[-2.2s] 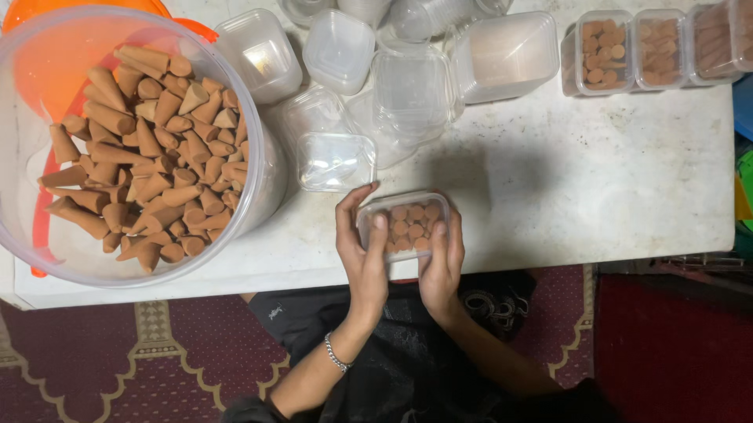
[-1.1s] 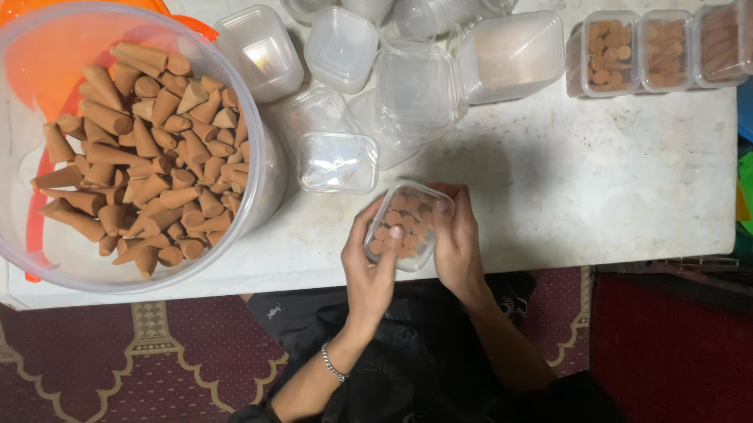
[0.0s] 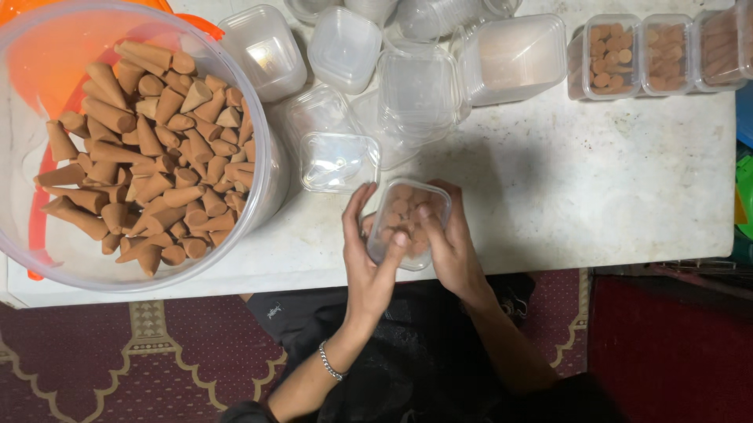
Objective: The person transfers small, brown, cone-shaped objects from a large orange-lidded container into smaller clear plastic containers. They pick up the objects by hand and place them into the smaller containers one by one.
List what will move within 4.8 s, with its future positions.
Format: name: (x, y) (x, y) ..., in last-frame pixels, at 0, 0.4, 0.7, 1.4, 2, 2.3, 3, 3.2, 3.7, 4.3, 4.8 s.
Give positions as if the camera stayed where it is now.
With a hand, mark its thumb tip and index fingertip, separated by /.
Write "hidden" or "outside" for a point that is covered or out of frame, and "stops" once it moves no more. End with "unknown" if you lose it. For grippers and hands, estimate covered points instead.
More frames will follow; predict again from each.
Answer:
clear lidded box full of cones: (408, 223) (404, 232) (404, 229) (405, 239) (493, 202) (580, 174) (729, 51) (721, 44) (713, 44) stops
left hand: (408, 235)/(363, 185) (391, 208)/(388, 190) (390, 209)/(360, 180) (412, 209)/(409, 188) (483, 178)/(473, 162) (564, 161)/(554, 117) (712, 35)/outside (703, 19)/outside (704, 15)/outside (663, 66)/(664, 17) (487, 78)/(462, 35)
right hand: (423, 207)/(421, 181) (412, 221)/(437, 167) (445, 214)/(422, 201) (428, 216)/(420, 190) (462, 222)/(518, 206) (530, 195)/(609, 189) (675, 83)/outside (670, 72)/(744, 62) (657, 82)/(738, 57) (665, 85)/(661, 81) (548, 55)/(560, 45)

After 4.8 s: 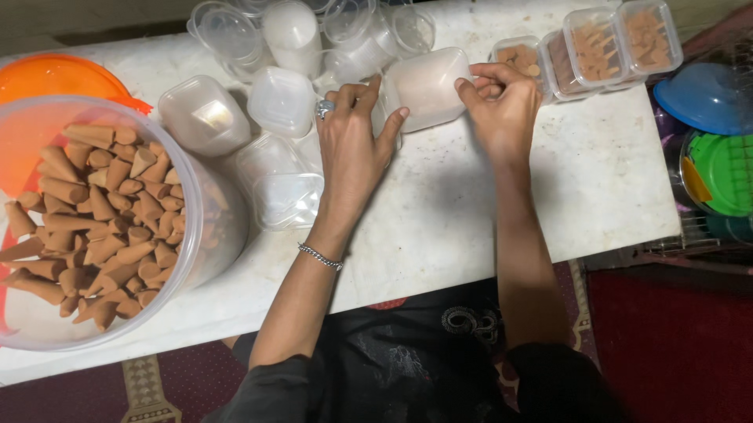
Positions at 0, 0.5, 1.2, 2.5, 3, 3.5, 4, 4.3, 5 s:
small open clear plastic box: (428, 88) (435, 78) (436, 78) (384, 215) (365, 251) (352, 254) stops
left hand: (404, 109)/(377, 76) (431, 123)/(389, 66) (440, 124)/(394, 47) (377, 254)/(345, 185) (350, 285)/(334, 231) (343, 291)/(320, 232) outside/(136, 384) (23, 291)/(9, 280) (59, 229)/(72, 233)
right hand: (460, 81)/(469, 71) (478, 69)/(477, 70) (473, 69)/(477, 72) (402, 257)/(416, 153) (384, 276)/(369, 217) (375, 287)/(375, 208) (289, 218)/(275, 175) (117, 199)/(92, 166) (130, 165)/(126, 174)

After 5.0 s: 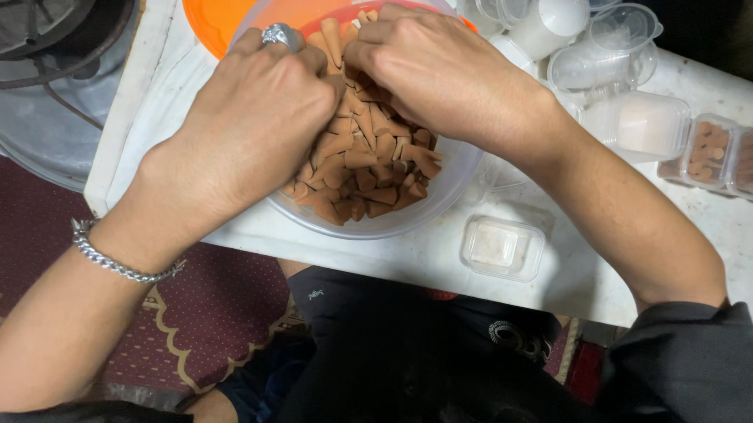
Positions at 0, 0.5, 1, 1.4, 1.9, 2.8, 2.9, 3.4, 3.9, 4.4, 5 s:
brown cone: hidden hidden (456, 162) (566, 259) (526, 243) (490, 229) (488, 229) (484, 229) stops
brown cone: hidden hidden (502, 136) (578, 226) (535, 227) (494, 229) (494, 229) (490, 229) stops
left hand: (296, 105)/(300, 114) (317, 96)/(291, 101) (436, 147)/(437, 136) (563, 278)/(563, 261) (494, 239)/(492, 235) (490, 236)/(490, 226) (487, 234)/(487, 226) (485, 232)/(485, 227) (507, 287)/(508, 274) (353, 113)/(342, 103) (309, 60)/(315, 60)
right hand: (391, 75)/(388, 83) (378, 75)/(391, 74) (506, 139)/(513, 117) (582, 242)/(577, 222) (509, 241)/(511, 242) (500, 232)/(498, 233) (501, 232)/(500, 232) (494, 232)/(493, 229) (516, 225)/(517, 222) (471, 126)/(482, 118) (425, 80)/(404, 88)

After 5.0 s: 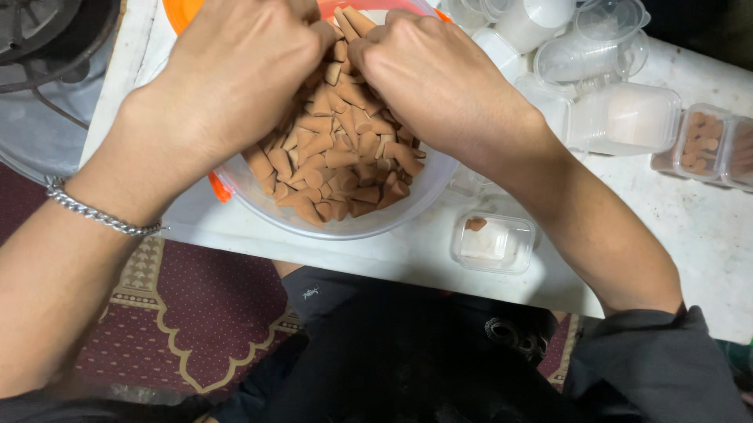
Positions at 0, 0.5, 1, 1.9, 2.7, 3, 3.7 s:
brown cone: hidden hidden hidden (529, 182) (541, 234) hidden hidden
left hand: (291, 56)/(298, 55) (292, 47)/(291, 60) (296, 34)/(294, 54) (428, 165)/(423, 149) (506, 239)/(501, 240) (501, 227)/(497, 228) (495, 228)/(494, 226)
right hand: (410, 73)/(390, 81) (378, 72)/(382, 84) (375, 85)/(382, 73) (531, 180)/(535, 171) (541, 240)/(540, 237) (526, 230)/(521, 232) (518, 230)/(511, 232)

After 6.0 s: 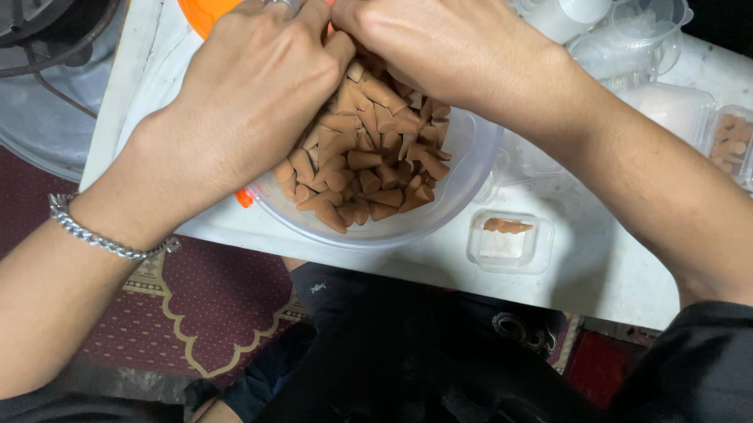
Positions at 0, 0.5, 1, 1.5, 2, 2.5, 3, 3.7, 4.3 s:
brown cone: hidden hidden (345, 97) (525, 237) (543, 259) hidden hidden hidden hidden
brown cone: hidden hidden (383, 53) (534, 163) (561, 238) (520, 238) hidden hidden (501, 236)
left hand: (311, 59)/(318, 58) (308, 67)/(290, 80) (358, 91)/(345, 65) (500, 235)/(506, 221) (533, 262)/(531, 258) (494, 237)/(497, 238) (488, 238)/(480, 240) (487, 242)/(488, 242) (493, 244)/(494, 234)

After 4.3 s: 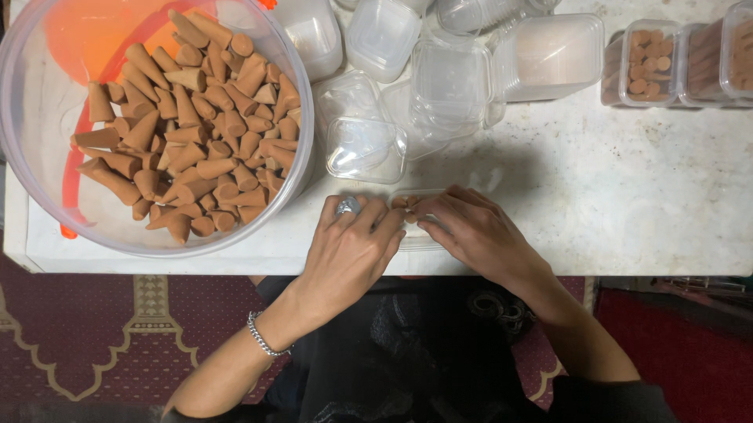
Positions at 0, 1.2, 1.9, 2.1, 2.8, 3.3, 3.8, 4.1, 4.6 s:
brown cone: hidden hidden hidden (179, 114) (88, 166) (53, 168) (77, 167) (150, 192) (398, 238)
brown cone: hidden hidden hidden hidden hidden hidden (176, 126) (233, 155) (417, 208)
left hand: (399, 227)/(401, 217) (156, 126)/(164, 125) (179, 125)/(168, 135) (164, 117)/(109, 144) (83, 172)/(44, 172) (40, 170)/(36, 162) (82, 166)/(45, 164) (153, 196)/(121, 188) (374, 255)/(393, 239)
right hand: (422, 221)/(414, 214) (229, 90)/(245, 91) (247, 60)/(257, 77) (246, 66)/(240, 78) (188, 131)/(205, 127) (187, 137)/(173, 137) (187, 129)/(178, 127) (240, 159)/(236, 131) (434, 215)/(416, 199)

